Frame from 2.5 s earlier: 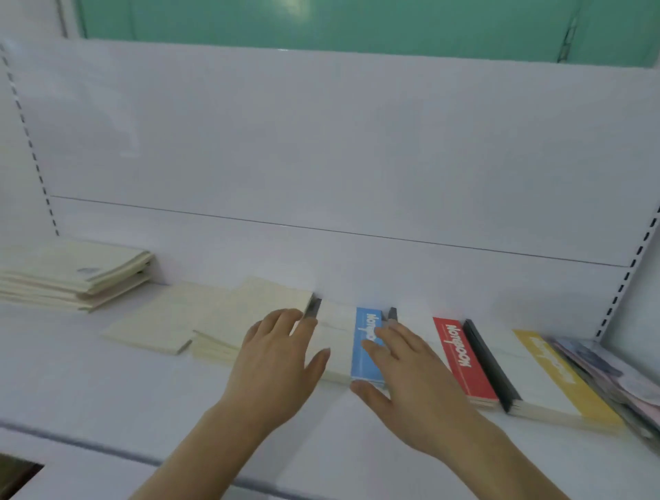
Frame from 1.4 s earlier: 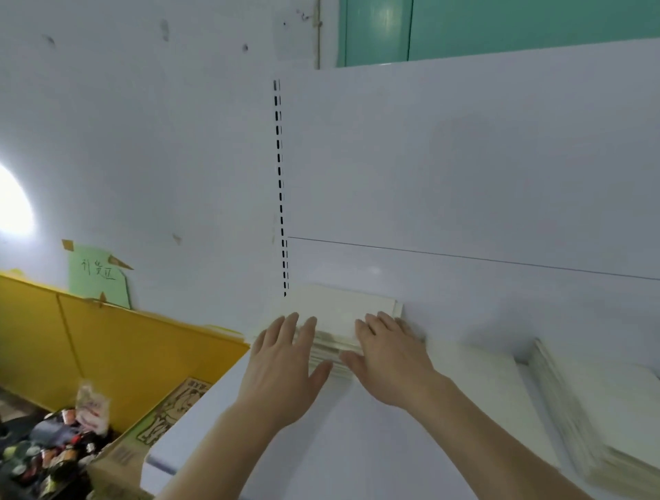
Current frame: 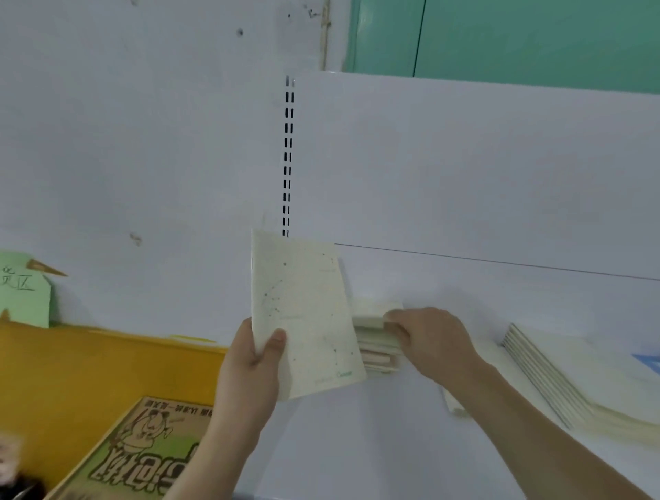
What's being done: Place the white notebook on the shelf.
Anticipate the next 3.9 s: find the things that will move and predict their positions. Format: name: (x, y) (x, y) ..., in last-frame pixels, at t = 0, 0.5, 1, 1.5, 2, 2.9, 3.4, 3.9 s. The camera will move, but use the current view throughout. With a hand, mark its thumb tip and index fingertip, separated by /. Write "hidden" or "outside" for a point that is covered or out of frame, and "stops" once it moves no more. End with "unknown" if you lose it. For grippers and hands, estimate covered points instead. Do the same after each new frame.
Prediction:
white constellation notebooks: (303, 314) (416, 330) (507, 365) (485, 371) (492, 369) (483, 369) stops
white constellation notebooks: hidden (326, 318) (326, 318) (326, 318) (326, 318) (326, 318) (347, 317) (346, 305)
left hand: (277, 326)/(279, 315) (371, 325)/(381, 331) (476, 357)/(463, 352) (459, 358)/(441, 363) (488, 413)/(451, 354) (475, 382)/(446, 358) (353, 351)/(342, 335) (319, 323)/(325, 313)
right hand: (392, 318)/(390, 322) (489, 348)/(477, 363) (561, 388)/(558, 364) (517, 386)/(522, 374) (518, 417)/(511, 384) (491, 380)/(479, 341) (385, 345)/(384, 344) (376, 361)/(370, 339)

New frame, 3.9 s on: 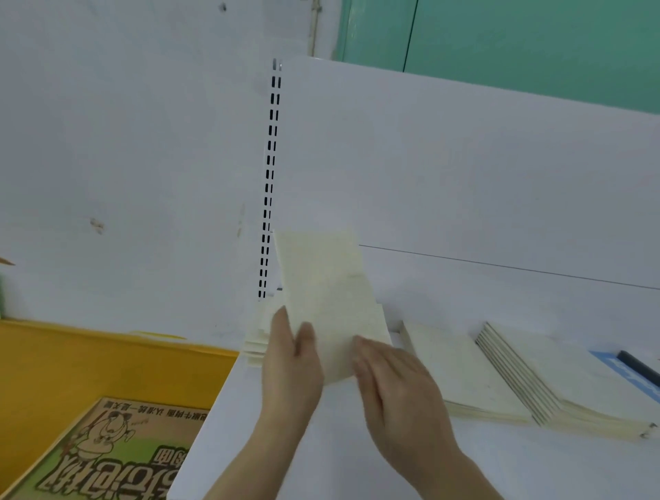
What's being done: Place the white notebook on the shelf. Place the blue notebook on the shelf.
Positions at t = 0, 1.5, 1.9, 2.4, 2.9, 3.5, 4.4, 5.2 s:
white constellation notebooks: (328, 302) (443, 341) (462, 353) (459, 364) (462, 363) (474, 368) stops
blue-striped notebooks: hidden (318, 319) (318, 319) (318, 319) (318, 319) (323, 318) (275, 300) (376, 301)
left hand: (303, 321)/(310, 311) (421, 347)/(420, 329) (444, 347)/(428, 346) (490, 409)/(435, 345) (483, 404)/(435, 344) (350, 357)/(321, 329) (245, 311)/(252, 307) (350, 315)/(360, 309)
right hand: (362, 361)/(355, 338) (489, 406)/(523, 353) (507, 389)/(519, 340) (506, 417)/(498, 380) (499, 397)/(489, 360) (358, 349)/(355, 330) (339, 341)/(346, 339) (437, 329)/(420, 340)

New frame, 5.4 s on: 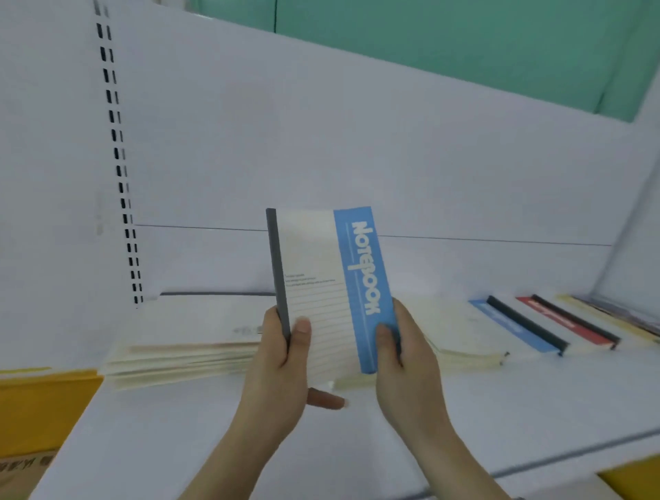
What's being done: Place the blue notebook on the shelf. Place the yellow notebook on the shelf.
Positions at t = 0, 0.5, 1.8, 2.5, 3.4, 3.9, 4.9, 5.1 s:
blue-striped notebooks: (333, 293) (558, 326) (490, 331) (483, 330) (477, 315) stops
yellow-striped notebooks: (206, 319) (206, 319) (206, 319) (206, 319) (206, 319) (206, 319) (244, 303) (240, 279)
left hand: (302, 315)/(308, 305) (548, 336)/(528, 297) (536, 358)/(480, 332) (552, 357)/(488, 330) (548, 335)/(498, 304) (381, 381)/(344, 336) (223, 306)/(179, 260) (216, 297)/(124, 255)
right hand: (382, 321)/(371, 299) (619, 410)/(624, 336) (566, 351)/(530, 329) (544, 345)/(526, 345) (550, 347)/(526, 326) (445, 394)/(407, 338) (286, 276)/(278, 279) (293, 274)/(279, 278)

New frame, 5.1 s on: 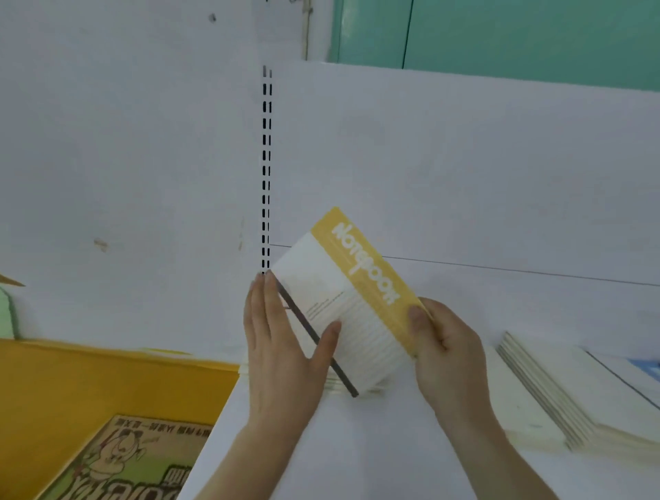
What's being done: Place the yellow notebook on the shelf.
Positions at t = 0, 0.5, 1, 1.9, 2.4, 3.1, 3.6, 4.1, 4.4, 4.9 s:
yellow-striped notebooks: (349, 301) (276, 320) (243, 310) outside outside outside outside outside outside outside
left hand: (339, 320)/(268, 273) (241, 327)/(246, 324) (211, 320)/(216, 315) outside outside outside outside outside outside outside
right hand: (415, 307)/(400, 309) (347, 364)/(356, 336) (413, 302)/(403, 309) outside outside outside outside outside outside outside

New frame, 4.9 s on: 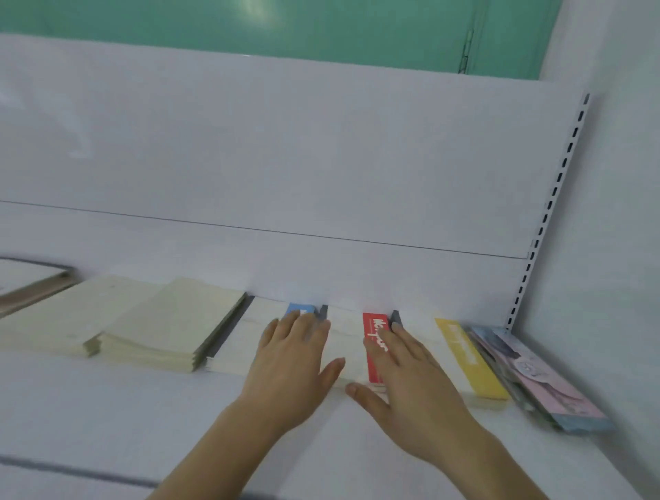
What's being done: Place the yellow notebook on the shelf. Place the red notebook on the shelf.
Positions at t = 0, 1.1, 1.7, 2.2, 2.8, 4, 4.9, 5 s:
red-striped notebooks: (23, 276) (23, 276) outside outside outside outside (342, 348) (349, 339)
left hand: (344, 351)/(330, 309) outside outside outside outside outside (313, 359)/(308, 315) (328, 386)/(323, 323)
right hand: (351, 377)/(365, 324) outside outside outside outside outside (311, 411)/(371, 360) (331, 396)/(380, 351)

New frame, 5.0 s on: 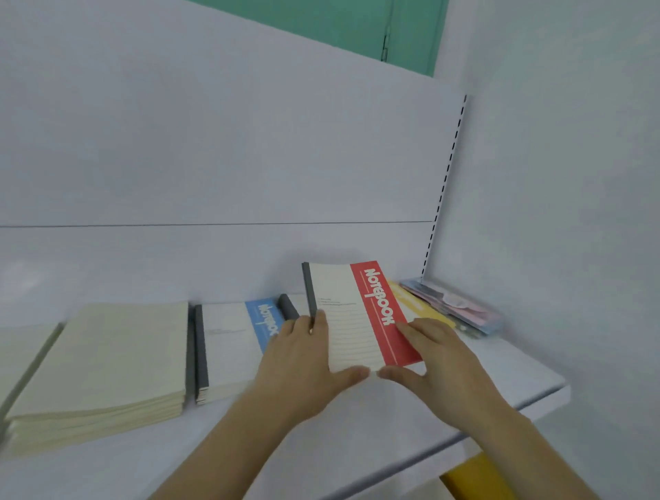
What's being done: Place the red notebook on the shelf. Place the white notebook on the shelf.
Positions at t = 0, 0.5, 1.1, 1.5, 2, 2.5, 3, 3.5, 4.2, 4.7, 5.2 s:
left hand: (366, 361)/(329, 308) (347, 352)/(311, 344) (345, 351)/(310, 332) (347, 350)/(308, 341) (342, 354)/(310, 344) (348, 348)/(306, 342) (260, 365)/(222, 344) outside outside outside unknown
right hand: (377, 368)/(391, 317) (367, 347)/(363, 316) (362, 354)/(358, 325) (358, 354)/(362, 333) (359, 348)/(360, 332) (363, 347)/(356, 321) (296, 380)/(296, 318) outside outside outside unknown

